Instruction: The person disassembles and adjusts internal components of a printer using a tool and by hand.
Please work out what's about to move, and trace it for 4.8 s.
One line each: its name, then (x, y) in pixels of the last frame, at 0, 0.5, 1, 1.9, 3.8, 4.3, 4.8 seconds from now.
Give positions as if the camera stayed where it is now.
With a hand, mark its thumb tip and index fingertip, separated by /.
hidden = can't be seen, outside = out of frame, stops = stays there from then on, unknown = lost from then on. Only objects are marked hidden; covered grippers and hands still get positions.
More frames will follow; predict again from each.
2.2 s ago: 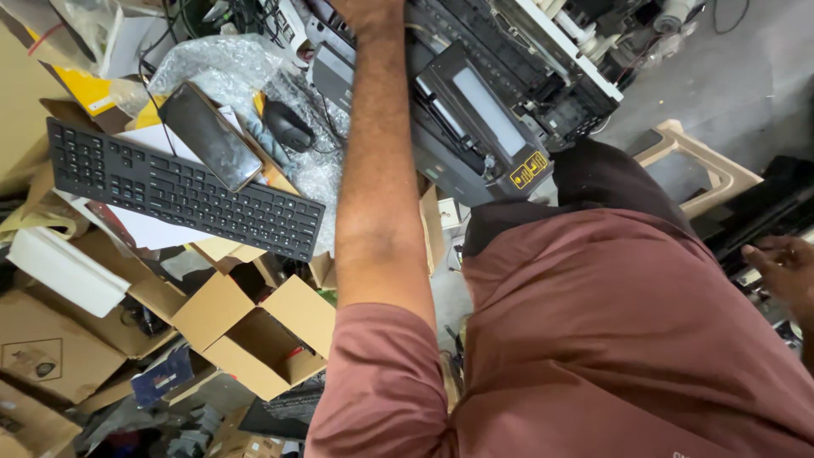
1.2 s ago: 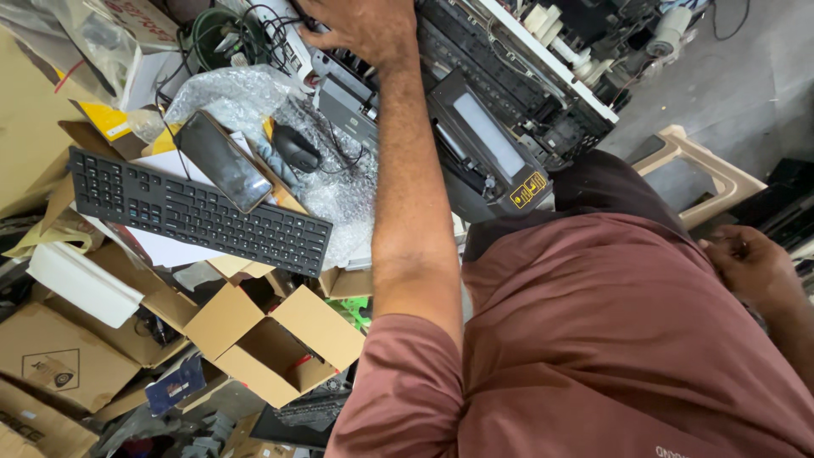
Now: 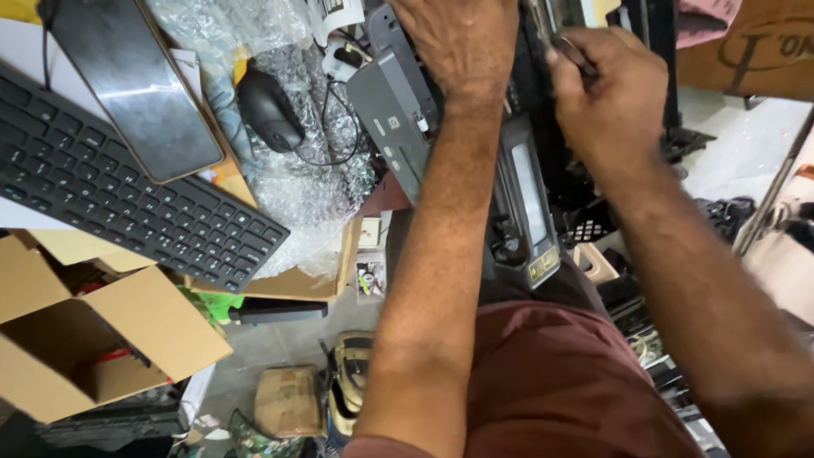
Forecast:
metal tweezers: (557, 43) outside outside hidden hidden hidden (615, 299)
right hand: (566, 58)/(568, 45) outside outside (563, 57)/(580, 17) (612, 264)/(631, 208) (622, 326)/(637, 305) (602, 305)/(610, 293)

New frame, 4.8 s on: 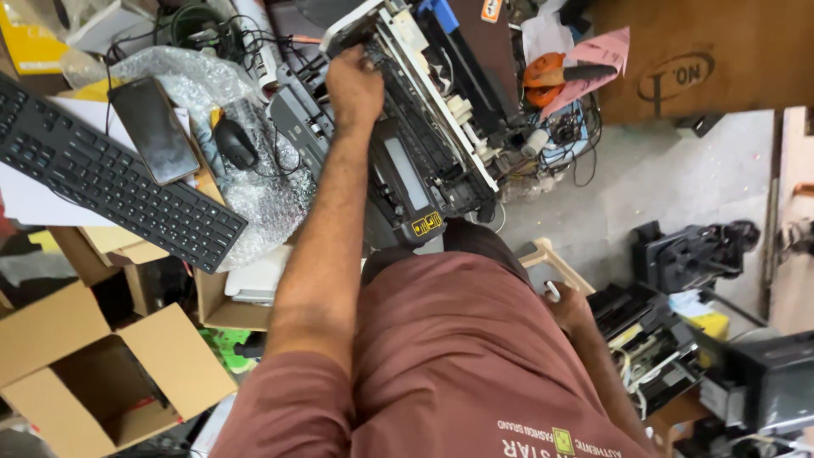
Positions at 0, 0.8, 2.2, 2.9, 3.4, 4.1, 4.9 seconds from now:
metal tweezers: (552, 291) (504, 223) (502, 192) (508, 197) (500, 196) hidden hidden
left hand: (370, 62)/(364, 45) (486, 220)/(472, 167) (476, 212)/(461, 176) (481, 211)/(466, 181) (473, 211)/(454, 179) (466, 242)/(447, 182) (454, 243)/(413, 189)
right hand: (539, 297)/(549, 287) (492, 223)/(494, 218) (503, 199)/(512, 184) (506, 203)/(517, 186) (506, 205)/(510, 184) (487, 220)/(506, 173) (484, 207)/(501, 165)

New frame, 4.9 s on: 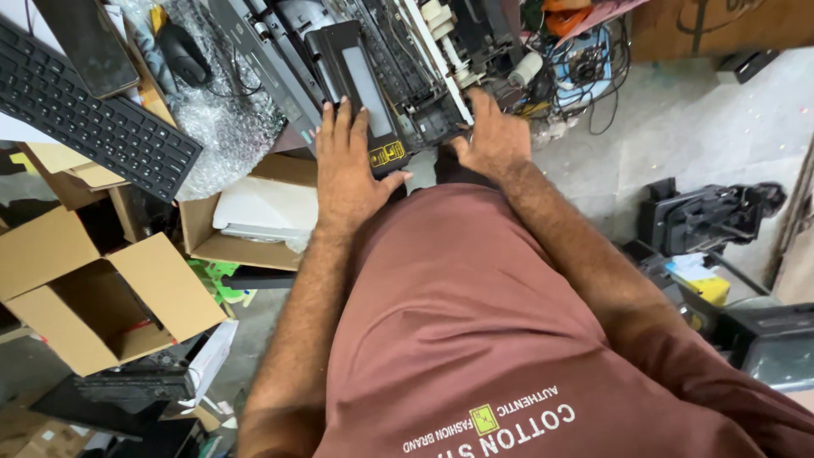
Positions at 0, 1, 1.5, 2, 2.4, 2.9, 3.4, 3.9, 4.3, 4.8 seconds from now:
metal tweezers: hidden (437, 125) (448, 124) (432, 121) (423, 117) (425, 113) (427, 102) (420, 105) stops
left hand: (409, 177)/(360, 110) (434, 204)/(413, 205) (446, 164)/(437, 169) (423, 146)/(430, 140) (422, 136)/(432, 132) (431, 139)/(411, 133) (428, 142)/(405, 137) (432, 135)/(404, 130) (426, 138)/(405, 130) (420, 149)/(406, 138)
right hand: (456, 141)/(477, 90) (453, 147)/(429, 104) (445, 144)/(421, 99) (429, 141)/(405, 97) (436, 143)/(406, 86) (421, 137)/(406, 104) (430, 126)/(406, 97) (429, 128)/(412, 104) (428, 127)/(410, 104) (424, 135)/(406, 105)

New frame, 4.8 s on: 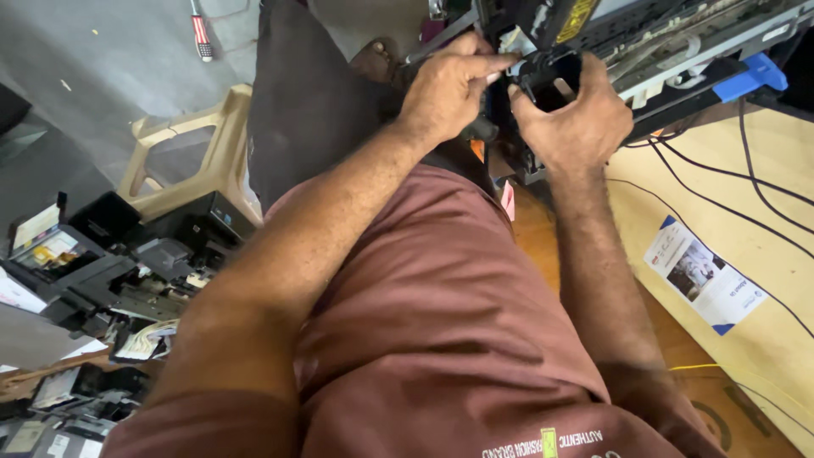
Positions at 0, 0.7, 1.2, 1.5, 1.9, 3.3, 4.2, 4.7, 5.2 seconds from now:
left hand: (488, 75)/(517, 56) (518, 60)/(501, 62) (515, 57)/(501, 53) (511, 62)/(501, 61) (499, 46)/(496, 58) (501, 82)/(517, 48) (494, 75)/(524, 40) (529, 83)/(493, 24) (500, 25)/outside
right hand: (517, 85)/(571, 61) (521, 88)/(572, 58) (524, 93)/(576, 56) (519, 89)/(576, 54) (522, 92)/(579, 56) (525, 86)/(578, 54) (521, 97)/(606, 44) (531, 110)/(606, 65) (524, 121)/(605, 72)

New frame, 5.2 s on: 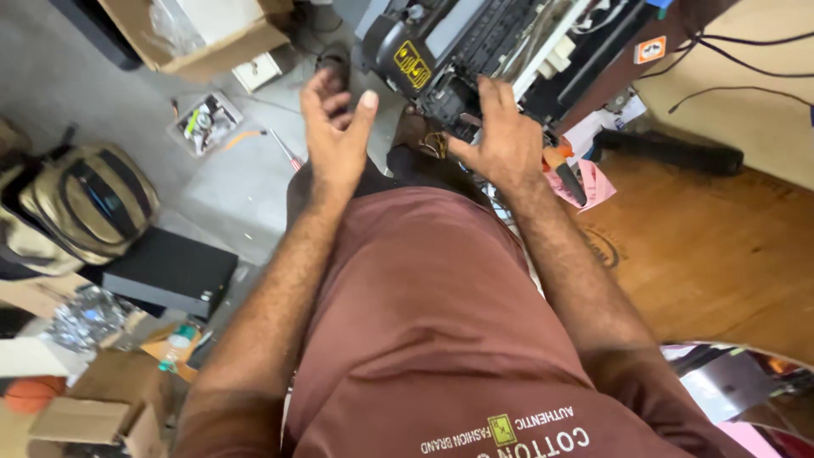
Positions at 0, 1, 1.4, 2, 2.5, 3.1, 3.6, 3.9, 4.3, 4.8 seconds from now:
metal tweezers: hidden hidden hidden (485, 168) (525, 97) (513, 57) (517, 49) (513, 61) (502, 62) (492, 126)
left hand: (380, 101)/(338, 72) (405, 80)/(365, 55) (406, 77)/(355, 54) (436, 138)/(455, 76) (467, 102)/(485, 79) (461, 98)/(466, 90) (458, 96)/(466, 87) (447, 106)/(460, 95) (432, 133)/(458, 97) (434, 110)/(454, 92)
right hand: (449, 143)/(485, 76) (444, 138)/(493, 79) (442, 141)/(498, 76) (481, 165)/(493, 159) (517, 91)/(530, 86) (513, 68)/(528, 71) (516, 68)/(530, 66) (508, 73)/(521, 71) (503, 79)/(518, 77) (500, 77)/(517, 72)

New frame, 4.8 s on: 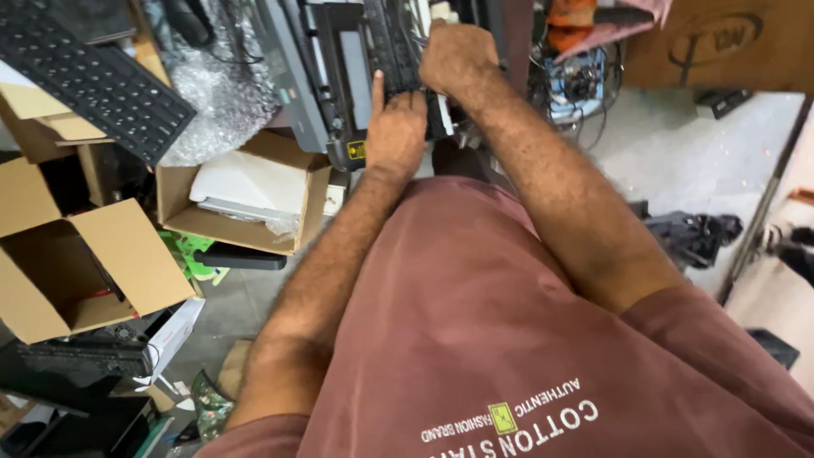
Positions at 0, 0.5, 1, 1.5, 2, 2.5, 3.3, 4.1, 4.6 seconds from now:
metal tweezers: (460, 90) (496, 137) (463, 185) (498, 139) (486, 128) (479, 123) (473, 120) (472, 113) hidden
left hand: (418, 123)/(416, 101) (414, 136)/(417, 96) (435, 140)/(437, 93) (452, 134)/(440, 91) (457, 135)/(449, 92) (455, 135)/(449, 92) (430, 126)/(426, 76) (439, 128)/(427, 72) (436, 154)/(438, 85)
right hand: (435, 54)/(444, 36) (479, 133)/(492, 139) (458, 186)/(462, 183) (490, 135)/(507, 123) (496, 123)/(493, 123) (492, 120)/(489, 118) (486, 120)/(487, 112) (480, 124)/(480, 111) (454, 138)/(484, 116)

